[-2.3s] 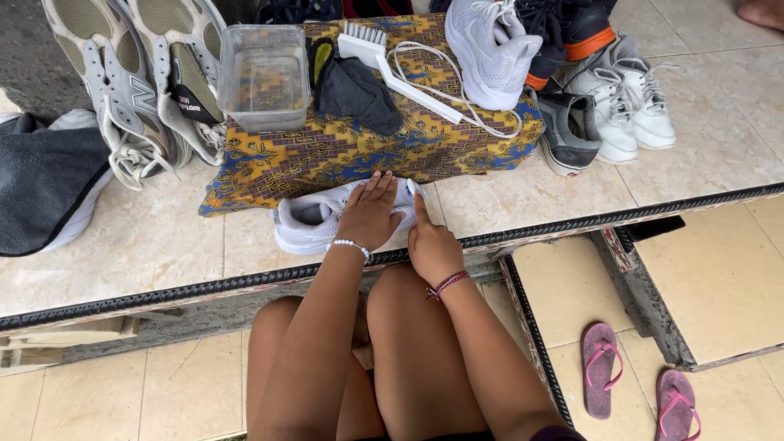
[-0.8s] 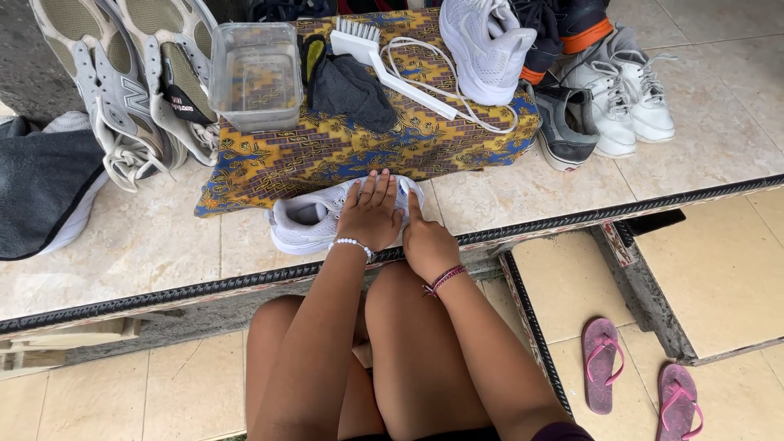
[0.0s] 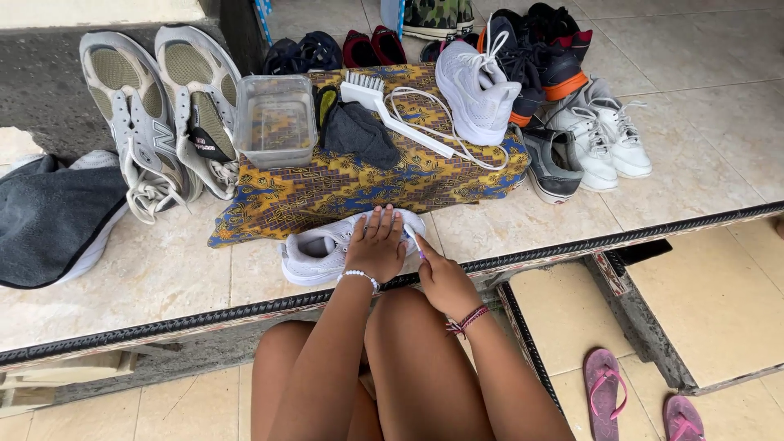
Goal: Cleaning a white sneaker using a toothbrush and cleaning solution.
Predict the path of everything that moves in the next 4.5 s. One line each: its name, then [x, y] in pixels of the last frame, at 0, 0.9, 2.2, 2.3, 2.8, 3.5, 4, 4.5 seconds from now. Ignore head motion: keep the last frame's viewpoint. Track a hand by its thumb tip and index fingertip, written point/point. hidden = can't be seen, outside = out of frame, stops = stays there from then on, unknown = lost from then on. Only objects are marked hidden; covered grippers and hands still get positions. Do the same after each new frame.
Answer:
purple and white toothbrush: [421, 255] [429, 248] [422, 227] [427, 235] [385, 179] [304, 137] [432, 231] [425, 248]
left hand: [404, 242]/[398, 217] [406, 243]/[403, 221] [408, 242]/[399, 218] [408, 240]/[401, 216] [413, 230]/[400, 214] [411, 229]/[397, 221] [388, 230]/[397, 198] [381, 218]/[398, 193]
right hand: [426, 266]/[417, 237] [426, 267]/[428, 237] [418, 243]/[422, 213] [421, 261]/[427, 225] [399, 197]/[388, 169] [321, 133]/[330, 148] [438, 219]/[442, 246] [418, 234]/[436, 246]

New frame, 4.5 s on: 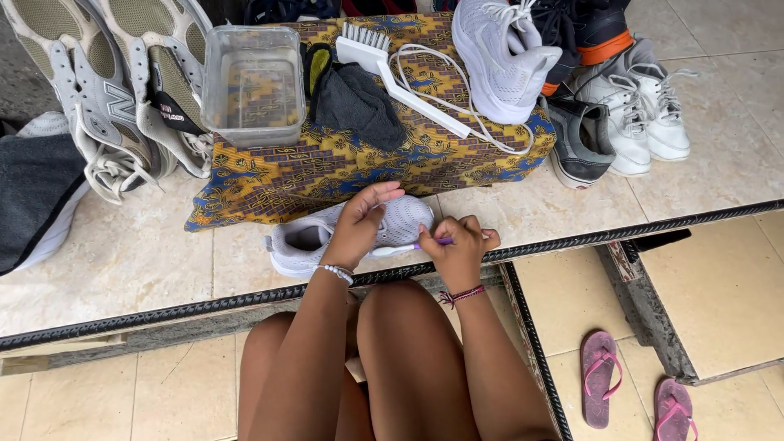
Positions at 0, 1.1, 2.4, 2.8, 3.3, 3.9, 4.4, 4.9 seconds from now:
purple and white toothbrush: [429, 244] [422, 233] [434, 232] [421, 239] [428, 236] [432, 238] [440, 236] [444, 235]
left hand: [379, 212]/[400, 183] [362, 235]/[367, 198] [365, 236]/[367, 199] stops
right hand: [421, 228]/[440, 242] [425, 215]/[432, 232] [442, 213]/[450, 235] [421, 218]/[436, 240] [429, 218]/[443, 238] [419, 222]/[443, 241] [432, 218]/[446, 239] [437, 215]/[449, 238]

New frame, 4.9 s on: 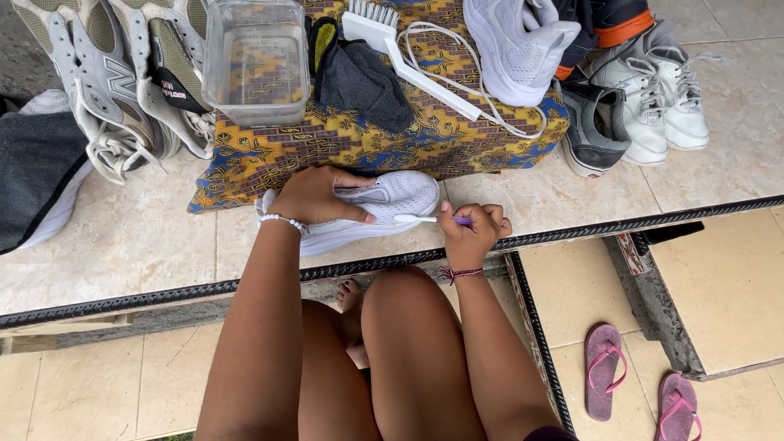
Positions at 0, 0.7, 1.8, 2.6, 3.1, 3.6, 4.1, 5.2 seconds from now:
purple and white toothbrush: [451, 220] [444, 224] [438, 225] [436, 228] [436, 227] [441, 225] [444, 225] [433, 230]
right hand: [444, 199]/[456, 224] [435, 204]/[451, 226] [428, 208]/[447, 228] [420, 210]/[442, 230] [420, 210]/[443, 230] [431, 206]/[448, 228] [437, 207]/[451, 228] [417, 212]/[435, 233]

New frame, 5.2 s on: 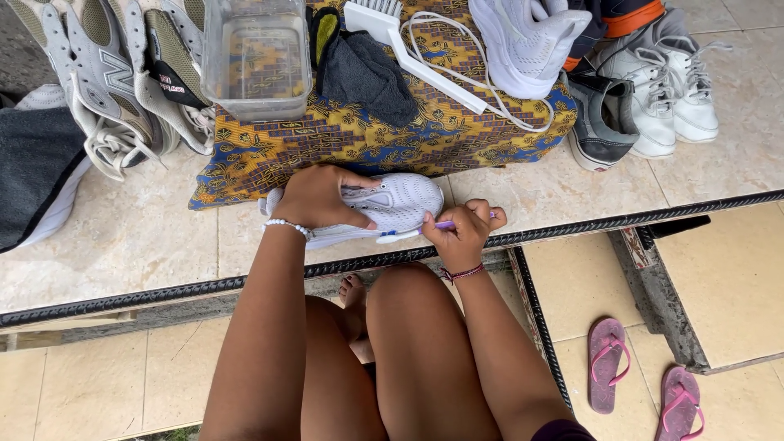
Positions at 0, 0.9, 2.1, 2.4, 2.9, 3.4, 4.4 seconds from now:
purple and white toothbrush: [437, 227] [450, 221] [287, 86] [405, 127] [442, 207] [451, 205] [449, 206]
left hand: [378, 229]/[376, 183] [377, 226]/[376, 182] [365, 214]/[372, 176] [372, 211]/[370, 180] [374, 203]/[378, 174] [381, 206]/[377, 175] [380, 230]/[377, 185]
right hand: [421, 208]/[440, 229] [454, 199]/[458, 223] [270, 74]/[303, 69] [396, 112]/[422, 147] [423, 197]/[452, 206] [442, 185]/[462, 205] [441, 185]/[462, 209]

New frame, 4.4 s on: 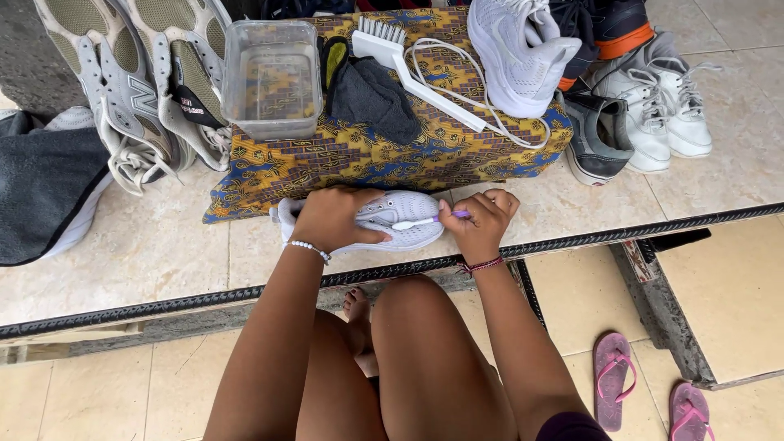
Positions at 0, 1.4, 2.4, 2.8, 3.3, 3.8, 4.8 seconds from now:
purple and white toothbrush: [450, 216] [408, 236] [344, 105] [300, 110] [391, 231] [362, 248] [358, 264]
left hand: [384, 239]/[381, 197] [331, 211]/[330, 194] [356, 201]/[359, 208] [354, 188]/[365, 191] [336, 181]/[352, 185] [328, 181]/[344, 184] [303, 171]/[355, 187]
right hand: [442, 196]/[462, 219] [411, 240]/[416, 241] [362, 113]/[353, 107] [318, 113]/[313, 108] [398, 242]/[384, 220] [371, 261]/[358, 236] [370, 290]/[359, 254]

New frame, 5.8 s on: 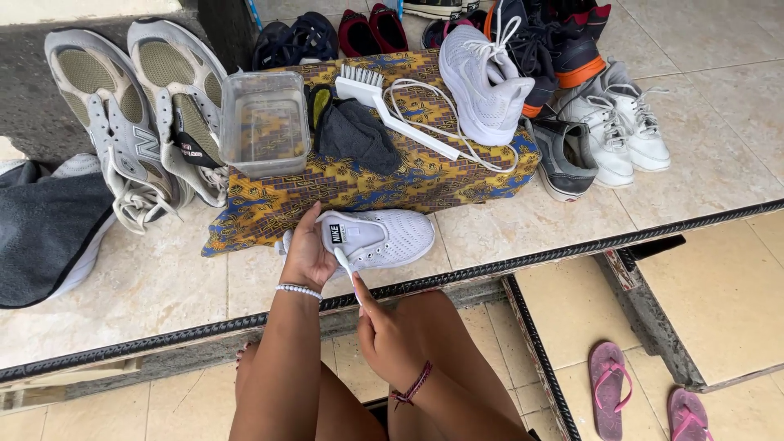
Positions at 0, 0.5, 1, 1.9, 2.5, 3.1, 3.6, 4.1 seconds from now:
purple and white toothbrush: [356, 287] [372, 275] [375, 271] [368, 282] [373, 268] [370, 264] [363, 281] [359, 266]
left hand: [319, 205]/[344, 218] [321, 208]/[341, 218] [331, 213]/[343, 219] [364, 246]/[337, 253] [362, 247]/[329, 250] [344, 249]/[352, 247] [345, 241]/[343, 247] [344, 246]/[340, 253]
right hand: [369, 314]/[353, 276] [378, 296]/[370, 261] [376, 292]/[380, 256] [364, 301]/[372, 263] [370, 284]/[380, 248] [367, 283]/[376, 244] [358, 298]/[370, 260] [355, 281]/[370, 245]

